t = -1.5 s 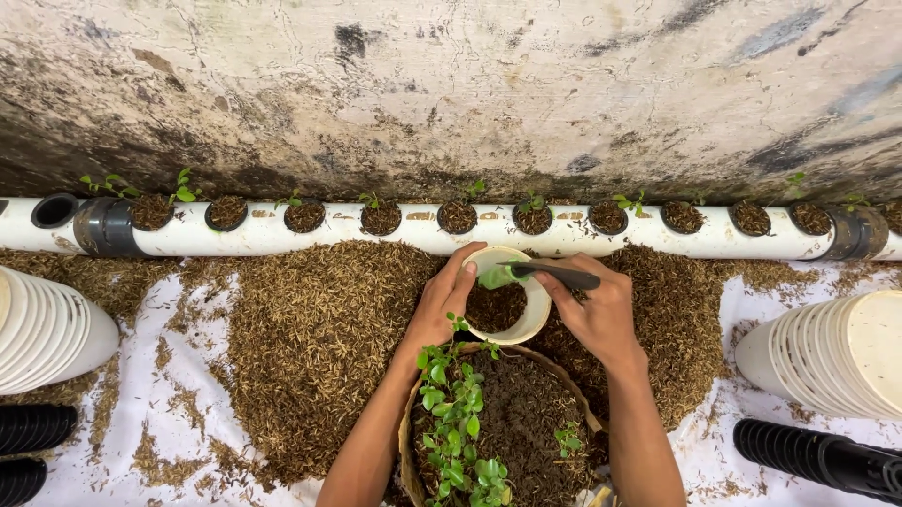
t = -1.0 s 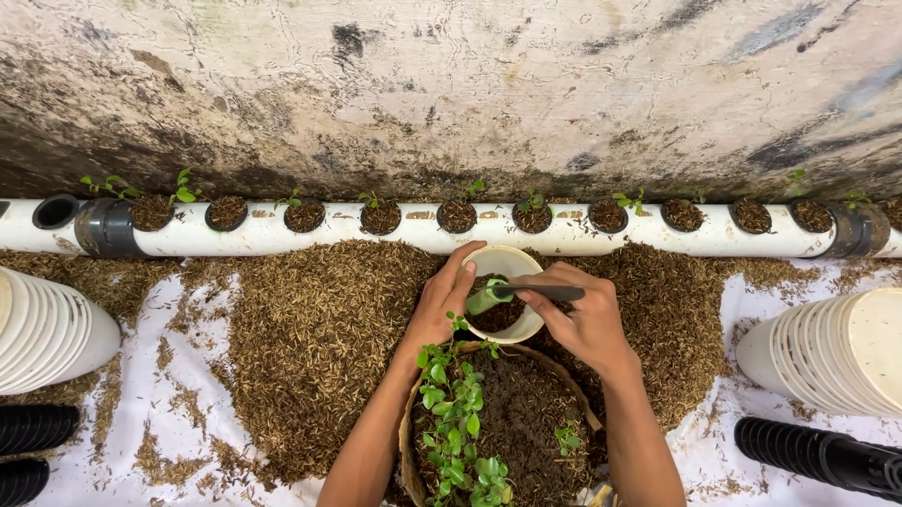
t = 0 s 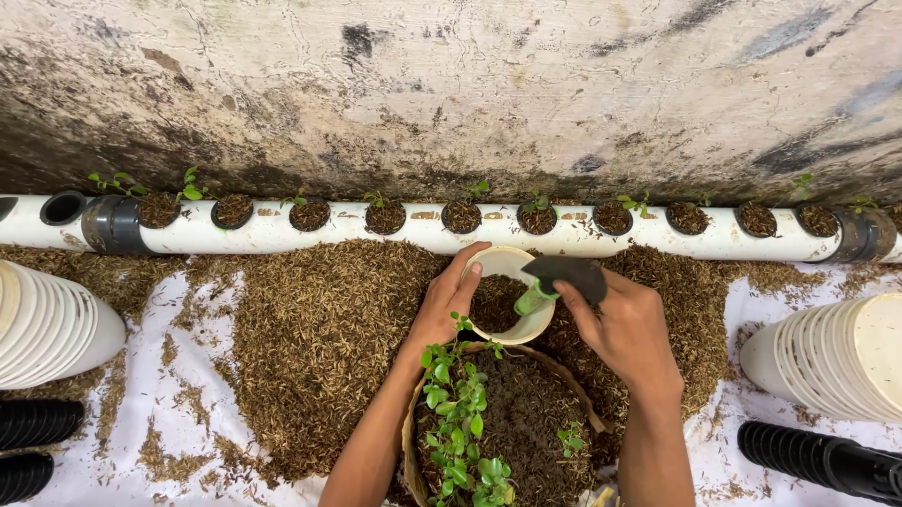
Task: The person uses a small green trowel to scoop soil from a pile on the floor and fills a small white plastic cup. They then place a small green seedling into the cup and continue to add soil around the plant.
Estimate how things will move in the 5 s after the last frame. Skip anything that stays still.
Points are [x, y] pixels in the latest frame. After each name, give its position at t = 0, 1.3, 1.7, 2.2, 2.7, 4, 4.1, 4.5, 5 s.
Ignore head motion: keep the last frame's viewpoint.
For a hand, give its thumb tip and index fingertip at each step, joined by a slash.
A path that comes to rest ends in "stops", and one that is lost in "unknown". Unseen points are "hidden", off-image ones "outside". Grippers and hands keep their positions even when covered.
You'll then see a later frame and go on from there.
small trowel with green handle and black blade: [548, 283] [555, 261] [554, 265] [543, 266] [544, 266] [543, 274] [540, 275] [521, 288] [519, 291]
left hand: [473, 267]/[487, 244] [472, 269]/[488, 241] [467, 274]/[469, 267] [461, 264]/[468, 252] [472, 278]/[472, 256] [455, 289]/[453, 276] [454, 290]/[450, 279] [448, 304]/[456, 304] [451, 290]/[449, 308]
right hand: [560, 286]/[562, 297] [568, 256]/[582, 288] [566, 258]/[583, 296] [556, 265]/[571, 292] [556, 265]/[569, 288] [557, 273]/[558, 281] [556, 274]/[555, 282] [537, 286]/[541, 295] [536, 288]/[536, 292]

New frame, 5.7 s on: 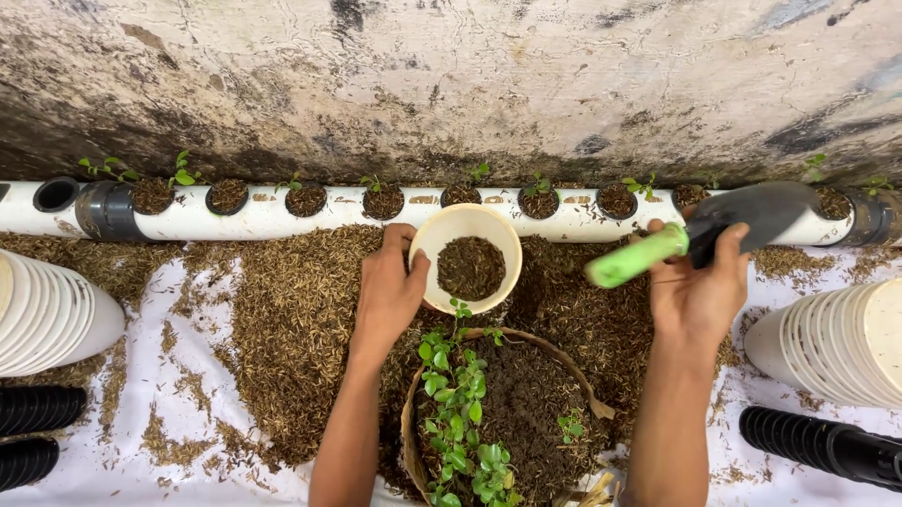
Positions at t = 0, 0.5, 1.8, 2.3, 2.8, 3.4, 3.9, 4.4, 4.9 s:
small trowel with green handle and black blade: [693, 237] [597, 257] [534, 276] [536, 255] [538, 274] [532, 273] [591, 242] [630, 236] [640, 235]
small white plastic cup: [467, 259] [439, 249] [436, 249] [436, 248] [437, 249] [438, 251] [477, 273] [504, 285] [506, 291]
left hand: [419, 260]/[416, 239] [387, 245]/[387, 228] [384, 241]/[385, 227] [383, 243]/[382, 227] [384, 244]/[383, 229] [385, 245]/[386, 227] [430, 265]/[440, 232] [453, 294]/[472, 237] [470, 279]/[467, 247]
right hand: [745, 229]/[727, 208] [620, 268]/[614, 252] [544, 265]/[576, 237] [548, 254]/[579, 234] [546, 264]/[570, 239] [536, 268]/[563, 248] [615, 229]/[655, 220] [659, 227]/[719, 235] [671, 226]/[731, 231]

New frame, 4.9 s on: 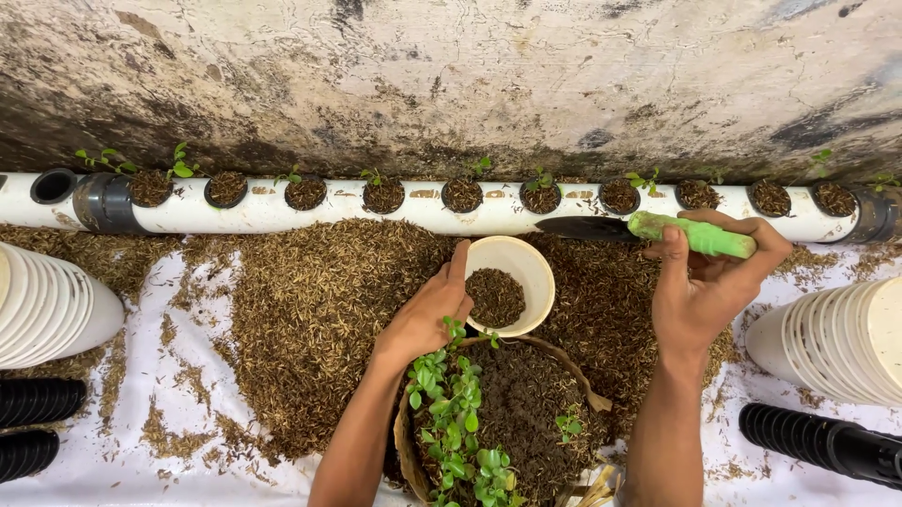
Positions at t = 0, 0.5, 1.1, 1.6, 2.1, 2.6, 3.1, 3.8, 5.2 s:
small trowel with green handle and black blade: [641, 230] [710, 239] [736, 248] [676, 243] [678, 246] [660, 246] [641, 244] [609, 239] [627, 238]
left hand: [469, 274]/[466, 241] [468, 264]/[463, 233] [459, 269]/[463, 248] [456, 267]/[468, 244] [454, 268]/[466, 241] [452, 268]/[464, 239] [454, 258]/[467, 241] [452, 266]/[467, 237] [451, 266]/[466, 238]
right hand: [673, 221]/[735, 226] [777, 223]/[826, 242] [798, 225]/[860, 246] [733, 220]/[775, 222] [737, 220]/[769, 228] [715, 218]/[758, 213] [668, 217]/[684, 214] [642, 219]/[697, 200] [661, 224]/[711, 212]

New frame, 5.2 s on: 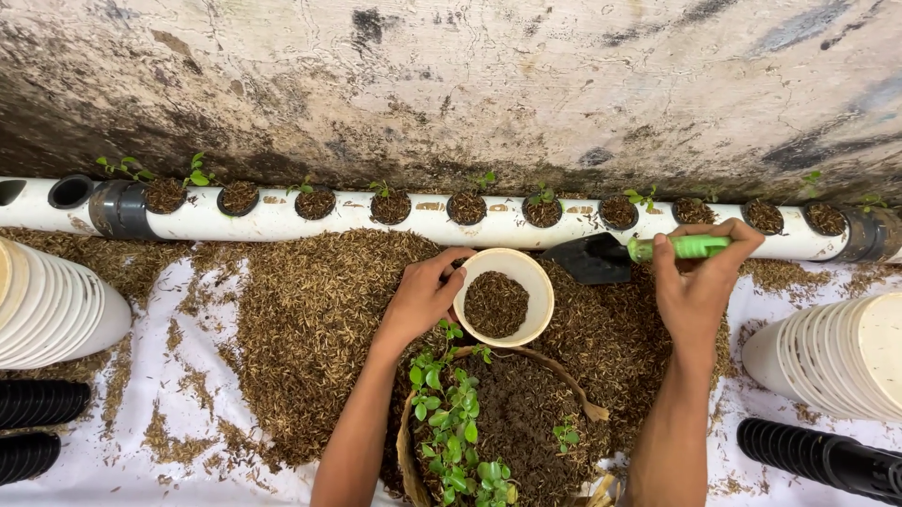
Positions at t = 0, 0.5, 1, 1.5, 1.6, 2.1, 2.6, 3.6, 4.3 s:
small trowel with green handle and black blade: [630, 253] [651, 255] [606, 266] [614, 275] [645, 250] [578, 263] [547, 276] [556, 279] [558, 278]
left hand: [458, 278]/[473, 251] [459, 278]/[474, 252] [458, 278]/[474, 251] [459, 279]/[472, 251] [459, 279]/[474, 252] [460, 271]/[471, 256] [459, 272]/[472, 256] [461, 271]/[472, 258] [459, 285]/[462, 269]
right hand: [663, 240]/[712, 230] [692, 238]/[747, 233] [640, 279]/[661, 252] [613, 298]/[618, 285] [650, 268]/[635, 257] [589, 262]/[593, 270] [555, 271]/[559, 292] [576, 274]/[573, 297] [566, 262]/[574, 296]

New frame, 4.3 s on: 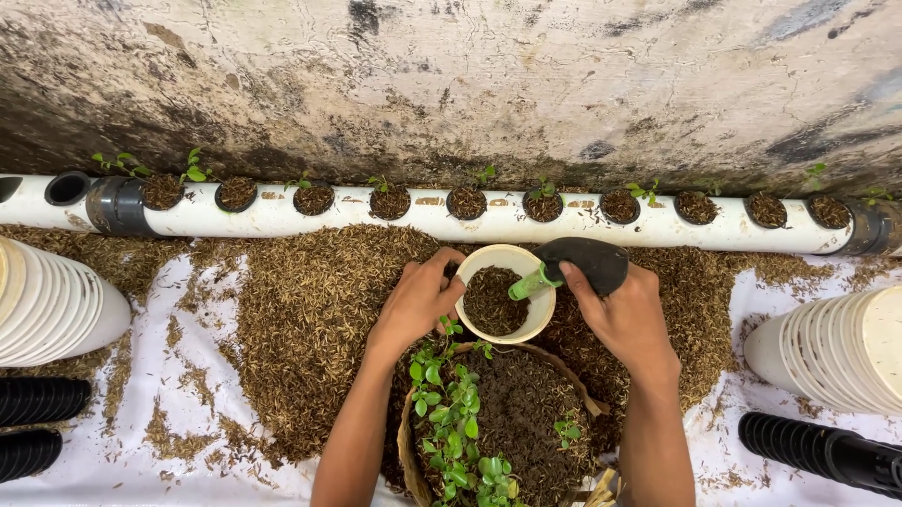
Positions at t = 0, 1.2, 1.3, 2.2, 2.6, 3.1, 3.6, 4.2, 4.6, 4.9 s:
small trowel with green handle and black blade: [558, 272] [555, 273] [550, 280] [550, 270] [558, 273] [556, 277] [555, 282] [555, 286] [547, 289] [538, 297]
right hand: [566, 256]/[575, 289] [561, 263]/[565, 273] [548, 264]/[559, 292] [556, 266]/[567, 283] [566, 262]/[573, 278] [561, 265]/[572, 289] [559, 266]/[571, 288] [556, 269]/[575, 306] [553, 283]/[554, 294] [547, 295]/[556, 307]

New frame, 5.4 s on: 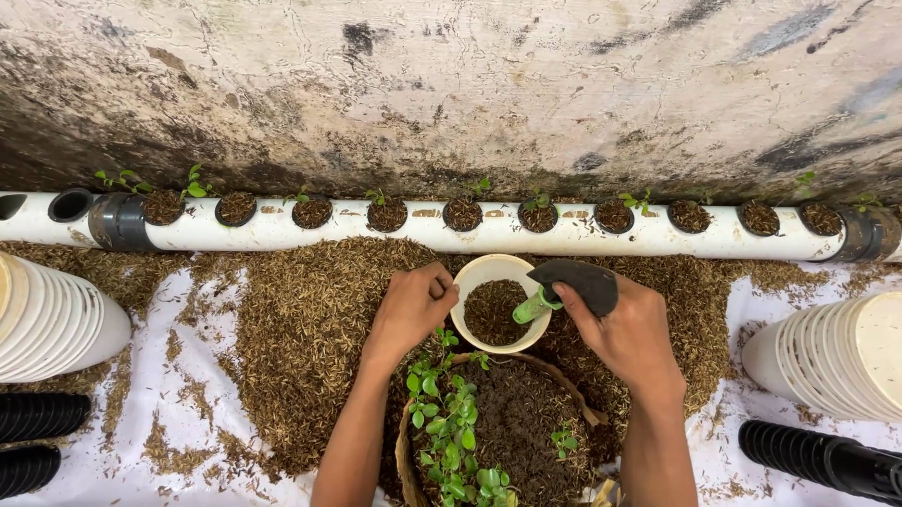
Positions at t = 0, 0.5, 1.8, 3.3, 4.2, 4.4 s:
small trowel with green handle and black blade: [554, 293] [554, 283] [539, 294] [509, 304] [532, 301] [524, 306]
left hand: [450, 289]/[448, 288] [451, 289]/[452, 292] [453, 290]/[454, 272] stops
right hand: [561, 283]/[568, 299] [556, 274]/[570, 294] [544, 291]/[546, 296] [528, 315]/[513, 306] [540, 304]/[542, 314] [534, 309]/[531, 312]

